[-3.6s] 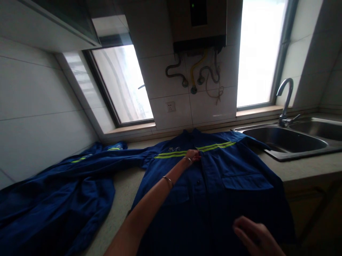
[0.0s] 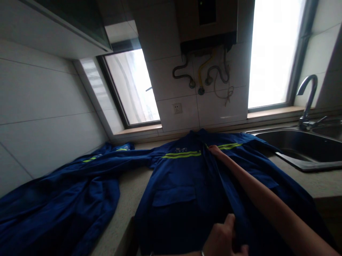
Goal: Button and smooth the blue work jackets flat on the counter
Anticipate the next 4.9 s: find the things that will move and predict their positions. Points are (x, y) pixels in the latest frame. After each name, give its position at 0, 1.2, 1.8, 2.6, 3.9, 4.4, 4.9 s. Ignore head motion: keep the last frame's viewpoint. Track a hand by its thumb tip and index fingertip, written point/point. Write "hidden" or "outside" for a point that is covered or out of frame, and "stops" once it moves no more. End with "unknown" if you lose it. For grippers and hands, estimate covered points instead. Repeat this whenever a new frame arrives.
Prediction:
left hand: (246, 251)/(239, 224) (220, 209)/(222, 214) (226, 202)/(233, 216) (234, 200)/(240, 206) unknown
right hand: (208, 149)/(206, 150) (213, 145)/(213, 148) (208, 153)/(206, 153) (210, 152)/(204, 146) (207, 154)/(206, 151) (207, 154)/(206, 148) (207, 153)/(206, 147)

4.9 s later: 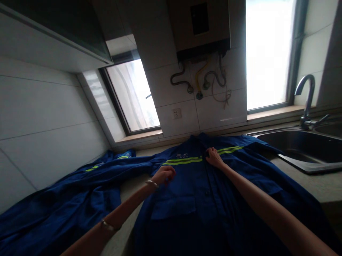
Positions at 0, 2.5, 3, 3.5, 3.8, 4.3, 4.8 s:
blue work jacket with yellow stripes: (212, 189) (205, 176) (206, 180) (206, 182) stops
left hand: (173, 175)/(177, 176) (183, 166)/(180, 161) (183, 166)/(180, 161) (183, 166)/(180, 161) (175, 166)/(178, 164) (131, 167)/(136, 167) (135, 170)/(136, 169)

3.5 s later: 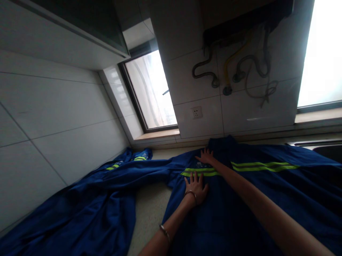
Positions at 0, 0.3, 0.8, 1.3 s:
left hand: (208, 184)/(202, 173) (198, 181)/(200, 178) (148, 175)/(153, 175) (151, 177)/(152, 175)
right hand: (195, 157)/(201, 151) (192, 171)/(195, 163) (194, 173)/(195, 164) (196, 176)/(196, 165)

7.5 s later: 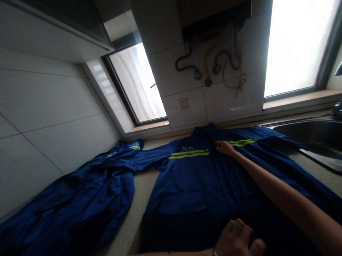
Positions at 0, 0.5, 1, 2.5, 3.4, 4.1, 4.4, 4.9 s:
blue work jacket with yellow stripes: (222, 185) (220, 183) (218, 181) (215, 180) stops
right hand: (217, 147)/(214, 143) (215, 148)/(212, 144) (216, 147)/(213, 143) (212, 147)/(212, 147) (212, 143)/(210, 142) (207, 149)/(206, 148) (210, 147)/(207, 146) (210, 147)/(206, 145)

